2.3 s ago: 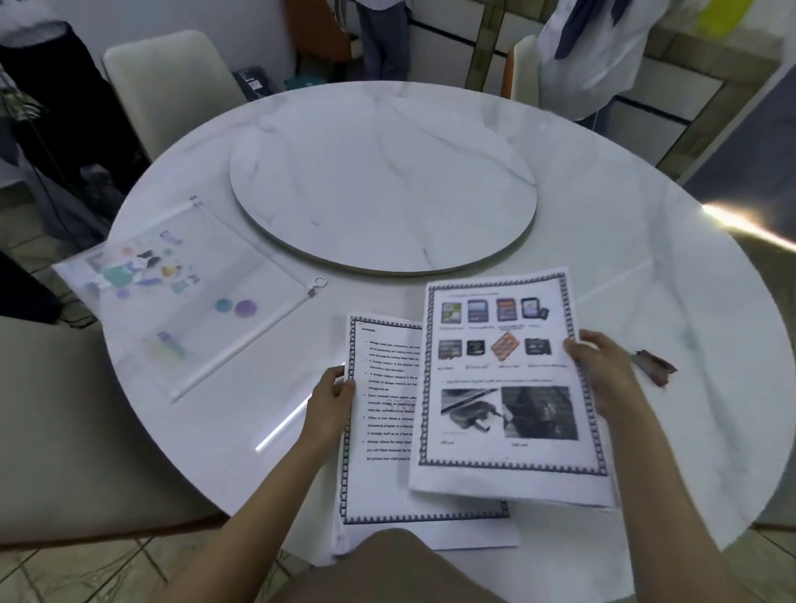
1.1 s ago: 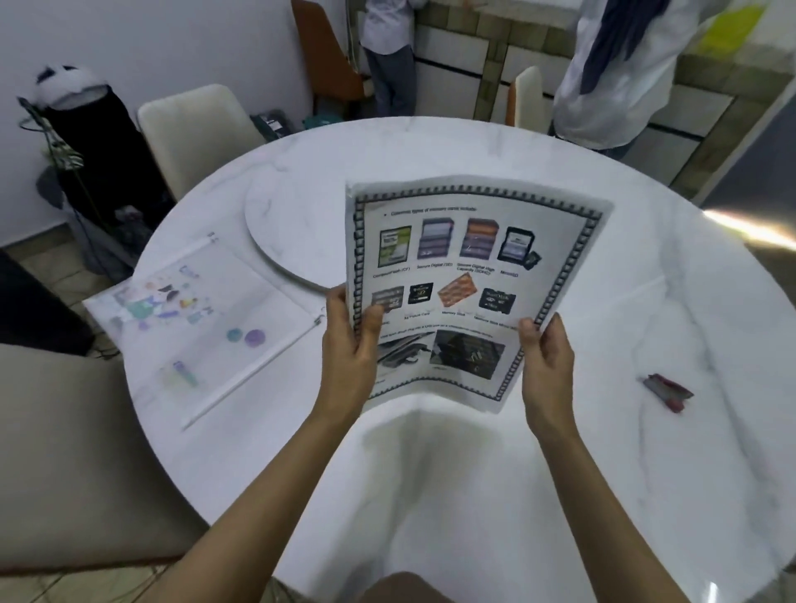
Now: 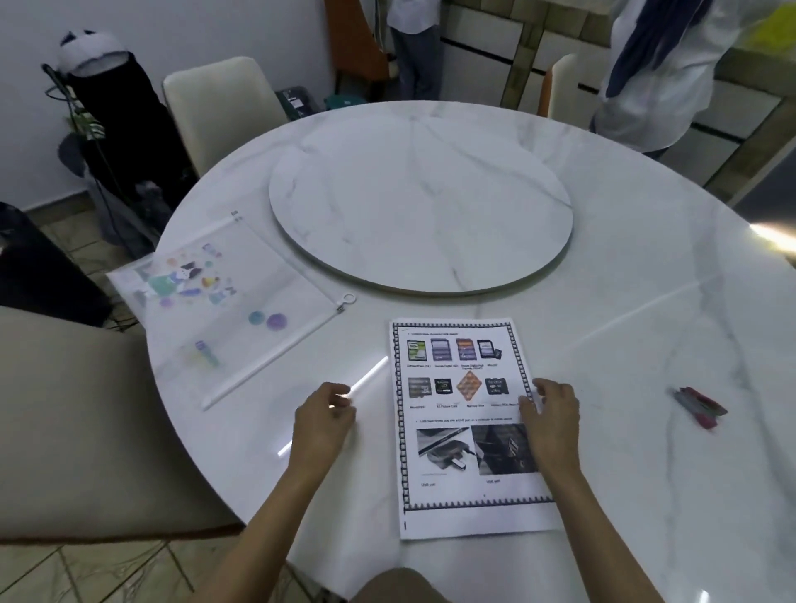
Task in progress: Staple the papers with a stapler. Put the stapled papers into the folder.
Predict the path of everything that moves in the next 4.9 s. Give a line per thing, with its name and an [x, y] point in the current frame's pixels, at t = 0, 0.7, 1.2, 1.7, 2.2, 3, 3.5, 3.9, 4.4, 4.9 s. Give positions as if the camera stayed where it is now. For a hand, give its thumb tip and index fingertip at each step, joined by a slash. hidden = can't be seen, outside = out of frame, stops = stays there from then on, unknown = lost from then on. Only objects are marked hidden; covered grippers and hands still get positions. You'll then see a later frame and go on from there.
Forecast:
stapled papers with memory card pictures: [470, 423] [469, 422] [469, 422] [469, 422] [469, 422] [468, 420] [468, 420] [489, 418] [558, 362] [492, 401]
clear plastic zip folder: [224, 305] [218, 299] [223, 313] [261, 378] [320, 413] [324, 432] [328, 430] [327, 427] [331, 422] [347, 419]
left hand: [349, 408]/[351, 391] [190, 380]/[165, 362] [182, 398]/[158, 382] [251, 403]/[225, 385] [402, 371]/[354, 347] [387, 411]/[368, 383] [391, 421]/[371, 389] [387, 423]/[370, 388] [389, 401]/[375, 374] [424, 405]/[402, 375]
right hand: [525, 399]/[534, 383] [324, 308]/[324, 291] [316, 310]/[325, 307] [360, 379]/[356, 374] [408, 420]/[404, 416] [525, 409]/[538, 399] [516, 412]/[525, 410] [549, 402]/[542, 393] [605, 388]/[606, 384] [540, 396]/[539, 389]

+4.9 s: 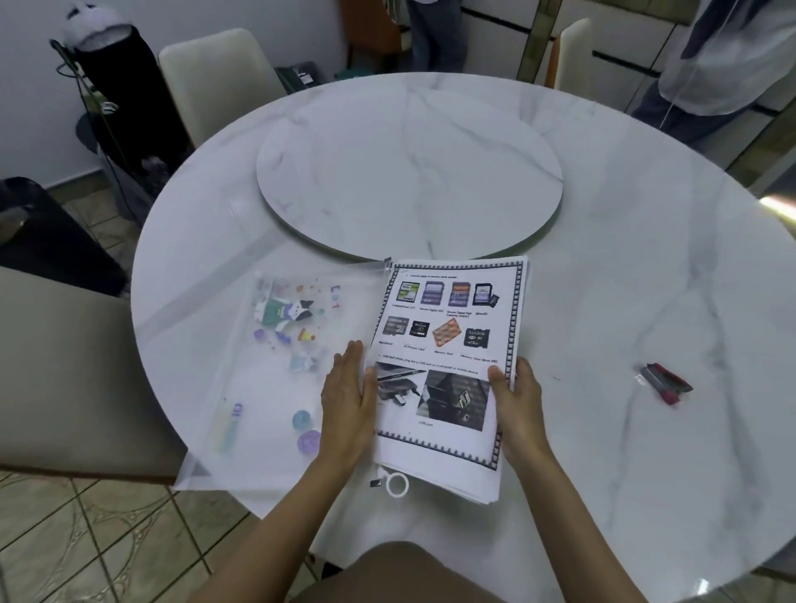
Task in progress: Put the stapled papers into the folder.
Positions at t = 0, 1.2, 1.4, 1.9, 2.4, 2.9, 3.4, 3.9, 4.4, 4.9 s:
stapled papers with memory card pictures: [445, 367] [455, 373] [458, 374] [402, 369] [382, 374] [354, 375] [331, 377] [360, 377] stops
clear plastic zip folder: [289, 373] [302, 382] [305, 384] [337, 372] [354, 381] [352, 387] [336, 388] [344, 385] [351, 376] [355, 372]
left hand: [372, 366]/[358, 339] [383, 375]/[369, 348] [382, 373]/[371, 348] [409, 369]/[398, 341] [403, 364]/[397, 338] [267, 369]/[264, 358] [354, 427]/[359, 393] [402, 514]/[416, 469] [412, 478]/[424, 456] [419, 461]/[429, 455]
right hand: [491, 363]/[491, 356] [499, 365]/[492, 358] [500, 367]/[492, 359] [455, 356]/[450, 351] [439, 359]/[427, 352] [413, 369]/[407, 357] [424, 376]/[419, 366] [455, 445]/[447, 438] [449, 461]/[448, 480] [449, 443]/[454, 464]

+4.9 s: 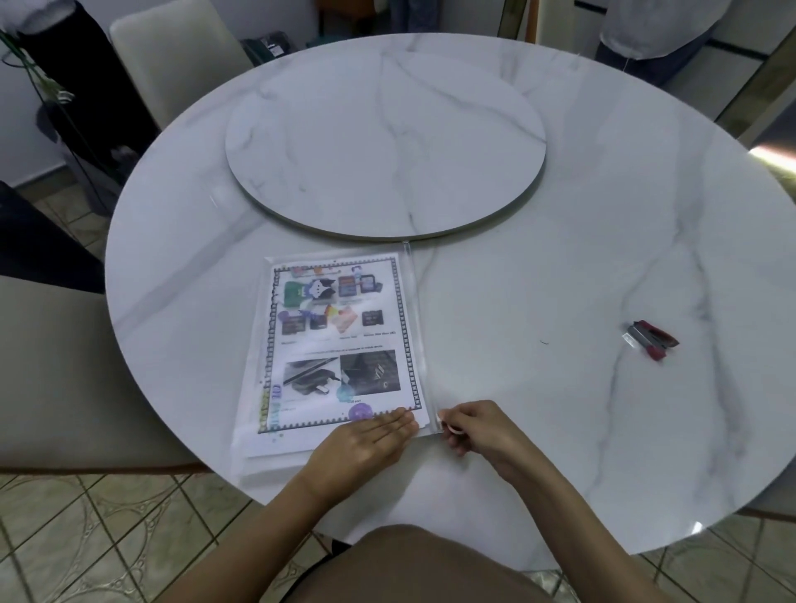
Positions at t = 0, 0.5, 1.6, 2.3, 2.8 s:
clear plastic zip folder: [336, 351] [358, 365] [416, 347] stops
small red stapler: [650, 339] [650, 339] [650, 339] [550, 338] [419, 351]
left hand: [407, 434]/[418, 427] [423, 455]/[437, 439] [422, 417]/[423, 381] [351, 381]/[326, 341] [359, 374]/[337, 332]
right hand: [438, 413]/[443, 433] [446, 321]/[453, 337] [583, 320]/[580, 309] [538, 344]/[544, 329] [419, 360]/[415, 338]

